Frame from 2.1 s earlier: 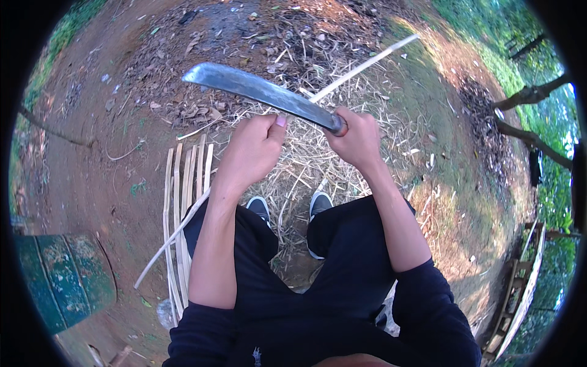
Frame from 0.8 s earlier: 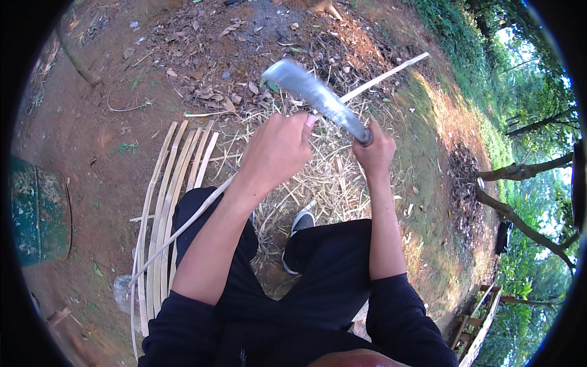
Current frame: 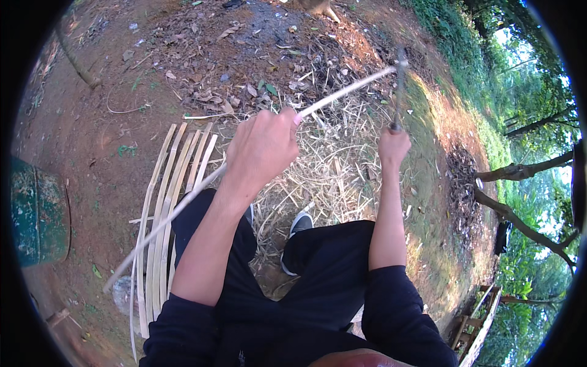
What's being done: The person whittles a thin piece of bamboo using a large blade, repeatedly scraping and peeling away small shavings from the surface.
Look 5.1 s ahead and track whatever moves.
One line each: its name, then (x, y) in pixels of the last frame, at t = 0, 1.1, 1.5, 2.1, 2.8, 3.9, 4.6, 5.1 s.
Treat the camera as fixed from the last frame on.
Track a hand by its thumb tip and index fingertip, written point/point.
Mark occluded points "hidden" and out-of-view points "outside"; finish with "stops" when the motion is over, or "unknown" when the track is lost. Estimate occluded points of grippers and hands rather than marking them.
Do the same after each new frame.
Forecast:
machete with wooden handle: (399, 99) (325, 109) (412, 132) (294, 99) (428, 116) (346, 94) (420, 116) (294, 104)
thin bamboo strip: (293, 120) (302, 123) (283, 120) (295, 128) (282, 122) (295, 130) (277, 122) (282, 132)
left hand: (295, 117)/(285, 128) (311, 122)/(304, 129) (283, 122)/(275, 126) (302, 126)/(302, 130) (287, 118)/(282, 125) (301, 128)/(291, 138) (281, 122)/(278, 123) (292, 131)/(284, 133)
right hand: (386, 132)/(387, 139) (353, 135)/(361, 134) (405, 143)/(405, 147) (328, 141)/(336, 146) (403, 140)/(403, 147) (363, 135)/(366, 138) (393, 143)/(392, 150) (333, 143)/(337, 142)

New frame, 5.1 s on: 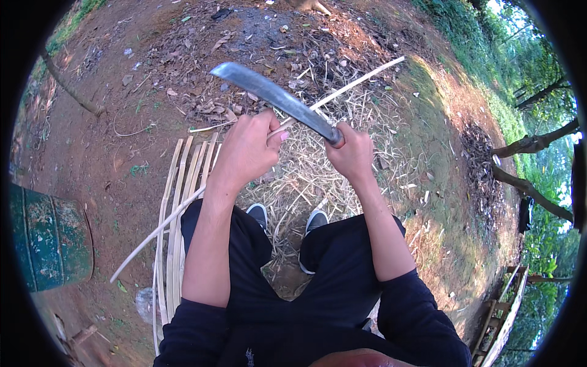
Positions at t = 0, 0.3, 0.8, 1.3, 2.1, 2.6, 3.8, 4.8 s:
machete with wooden handle: (286, 103) (279, 108) (291, 103) (385, 91) (324, 99) (332, 96) (336, 94) (309, 90)
thin bamboo strip: (273, 133) (278, 128) (281, 125) (287, 128) (290, 128) (290, 126) (291, 125) (286, 130)
left hand: (283, 130)/(275, 133) (285, 129)/(279, 131) (289, 124)/(286, 128) (289, 127)/(286, 135) (293, 128)/(295, 129) (294, 126)/(294, 126) (299, 124)/(299, 123) (292, 127)/(295, 130)
right hand: (331, 136)/(336, 135) (328, 140)/(332, 135) (340, 137)/(344, 135) (359, 138)/(369, 145) (327, 169)/(338, 167) (329, 165)/(340, 163) (330, 159)/(341, 159) (346, 130)/(351, 131)

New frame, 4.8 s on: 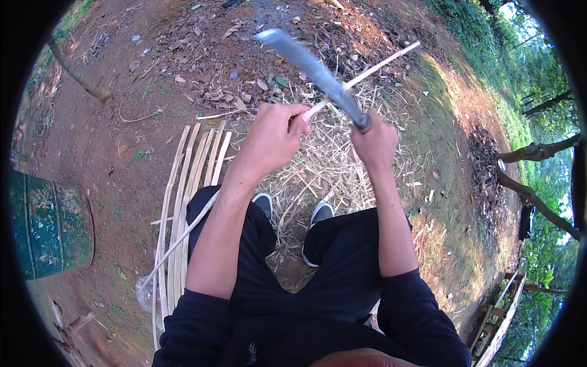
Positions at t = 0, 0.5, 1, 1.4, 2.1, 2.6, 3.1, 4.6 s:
machete with wooden handle: (324, 81) (306, 93) (429, 97) (442, 95) (342, 80) (427, 90) (422, 98) (432, 105)
thin bamboo strip: (301, 119) (302, 118) (280, 109) (278, 114) (297, 122) (296, 124) (319, 141) (288, 130)
left hand: (308, 117)/(310, 119) (316, 116)/(318, 119) (286, 108)/(284, 105) (283, 110)/(275, 120) (307, 116)/(303, 113) (300, 125)/(306, 118) (323, 140)/(311, 146) (319, 109)/(307, 118)
right hand: (359, 123)/(364, 124) (351, 126)/(358, 127) (414, 129)/(411, 136) (400, 113)/(402, 129) (355, 123)/(364, 130) (395, 112)/(390, 119) (383, 112)/(384, 116) (416, 131)/(414, 138)

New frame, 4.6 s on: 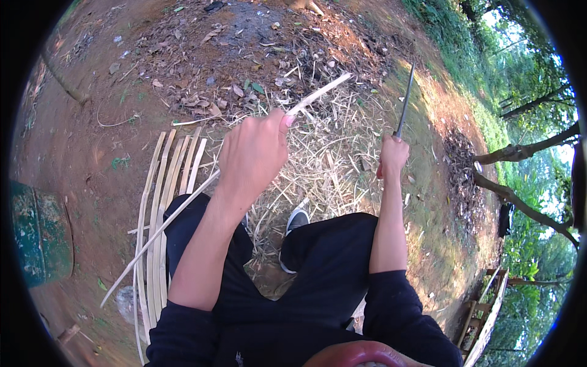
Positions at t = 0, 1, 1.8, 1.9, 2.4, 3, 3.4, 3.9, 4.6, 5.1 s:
machete with wooden handle: (404, 110) (400, 100) (370, 97) (377, 96) (341, 100) (355, 98) (332, 99) (308, 94) (276, 99) (340, 88)
thin bamboo strip: (257, 140) (264, 145) (258, 145) (257, 147) (258, 147) (259, 149) (254, 147) (250, 150) (247, 149) (243, 156)
left hand: (287, 119)/(276, 128) (299, 131)/(290, 140) (297, 129)/(285, 137) (299, 129)/(286, 137) (295, 128)/(281, 138) (290, 133)/(293, 134) (287, 130)/(285, 136) (276, 136)/(277, 133) (280, 126)/(273, 132) (277, 124)/(268, 136)
right hand: (387, 136)/(385, 143) (357, 160)/(366, 165) (341, 161)/(351, 165) (341, 160)/(353, 164) (334, 173)/(346, 173) (331, 173)/(342, 172) (322, 174)/(333, 172) (314, 152)/(320, 158) (308, 147)/(317, 148) (363, 118)/(368, 123)

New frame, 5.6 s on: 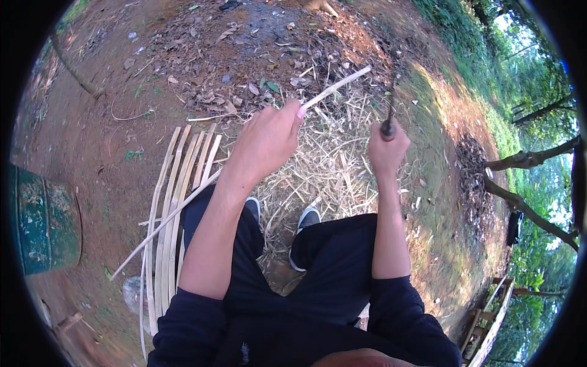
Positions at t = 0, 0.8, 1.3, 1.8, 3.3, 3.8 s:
machete with wooden handle: (392, 101) (337, 102) (444, 116) (309, 96) (360, 82) (324, 92)
thin bamboo strip: (266, 138) (284, 146) (253, 131) (271, 138) (231, 147) (237, 147)
left hand: (299, 112)/(289, 119) (325, 122)/(315, 127) (292, 110)/(285, 112) (311, 121)/(299, 129) (269, 121)/(247, 145) (274, 129)/(248, 145)
right hand: (374, 125)/(379, 134) (371, 136)/(380, 132) (417, 135)/(412, 141) (356, 136)/(364, 132) (376, 123)/(379, 127) (368, 128)/(376, 130)

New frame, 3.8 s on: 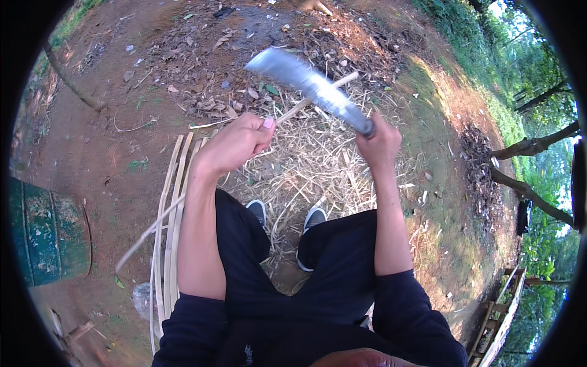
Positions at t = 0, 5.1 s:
machete with wooden handle: (321, 92) (285, 160)
thin bamboo strip: (237, 150) (270, 121)
left hand: (271, 131)/(247, 147) (292, 129)/(277, 138)

